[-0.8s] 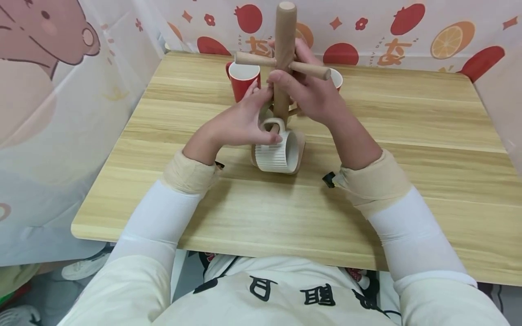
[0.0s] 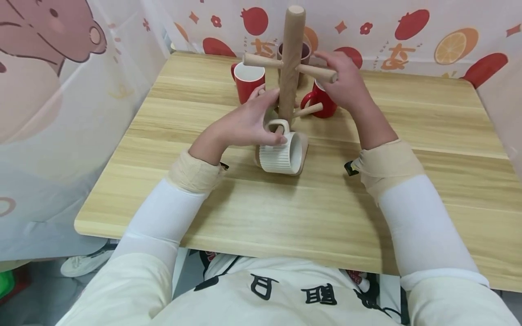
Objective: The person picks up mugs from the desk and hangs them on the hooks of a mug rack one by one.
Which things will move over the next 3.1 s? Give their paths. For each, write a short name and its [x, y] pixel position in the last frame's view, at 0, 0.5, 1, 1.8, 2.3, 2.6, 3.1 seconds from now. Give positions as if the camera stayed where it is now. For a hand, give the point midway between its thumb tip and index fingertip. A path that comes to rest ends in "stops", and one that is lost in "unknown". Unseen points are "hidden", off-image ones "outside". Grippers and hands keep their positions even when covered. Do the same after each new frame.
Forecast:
red mug: [323, 100] [321, 100] [320, 101] [326, 106] [332, 102] [339, 97] [361, 84]
left hand: [276, 120] [276, 120] [277, 119] [276, 121] [277, 122] [276, 119] [264, 123]
right hand: [301, 63] [296, 84] [307, 72] [307, 99] [318, 88] [326, 82] [347, 70]

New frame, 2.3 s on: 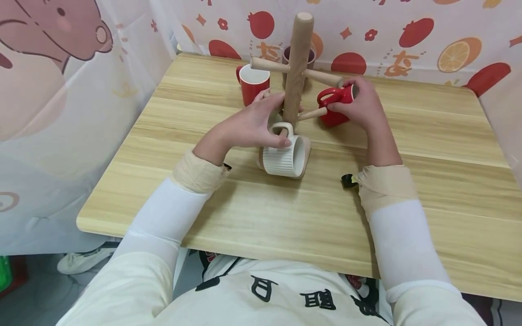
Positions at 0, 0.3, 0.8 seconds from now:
red mug: [337, 106] [346, 100] [372, 90]
left hand: [282, 124] [282, 122] [270, 125]
right hand: [323, 92] [331, 86] [353, 75]

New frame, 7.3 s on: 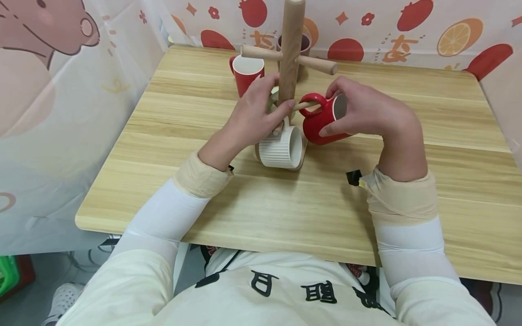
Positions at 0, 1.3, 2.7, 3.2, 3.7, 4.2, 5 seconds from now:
red mug: [326, 120] [314, 126] [312, 129] [306, 130] stops
left hand: [278, 91] [280, 97] [280, 98] [281, 98] [279, 98] [275, 101] [282, 100]
right hand: [310, 115] [292, 120] [291, 105] [282, 64] [261, 44] [256, 43] [263, 44]

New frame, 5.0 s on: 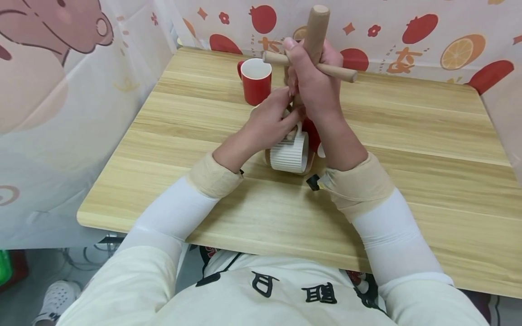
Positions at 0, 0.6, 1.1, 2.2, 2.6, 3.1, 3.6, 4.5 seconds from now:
wooden mug rack: [304, 91] [335, 91] [343, 92] [348, 92] [348, 92] [349, 92] [347, 92] [368, 83]
red mug: [313, 137] [341, 136] [369, 136] stops
red mug: [256, 81] [256, 81] [256, 81] [260, 87] [259, 87] [274, 78] [272, 69] [326, 116]
left hand: [291, 104] [320, 102] [322, 100] [262, 67] [261, 70] [265, 57] [249, 41] [299, 111]
right hand: [278, 50] [315, 51] [324, 50] [327, 50] [326, 48] [325, 47] [326, 51] [442, 35]

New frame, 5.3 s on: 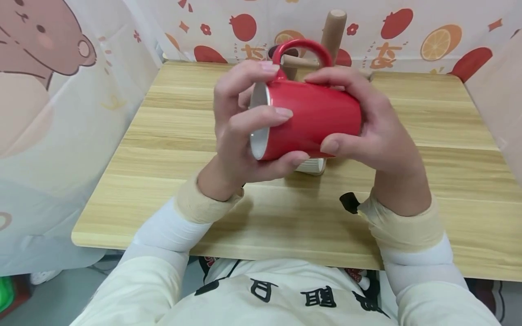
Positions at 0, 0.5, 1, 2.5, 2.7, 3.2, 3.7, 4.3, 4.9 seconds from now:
red mug: [306, 120] [351, 130] [365, 126] [350, 114] [346, 115] [345, 110] stops
left hand: [280, 129] [333, 136] [353, 131] [340, 125] [341, 126] [339, 121] [339, 121] [337, 116] [338, 116]
right hand: [303, 106] [344, 127] [360, 122] [346, 105] [339, 101] [337, 94] [331, 83] [324, 82] [321, 81]

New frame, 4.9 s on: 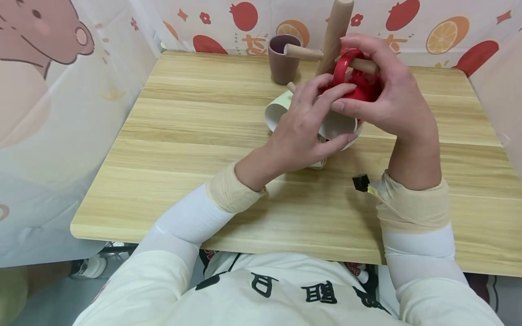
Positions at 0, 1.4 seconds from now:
left hand: [341, 110] [269, 52]

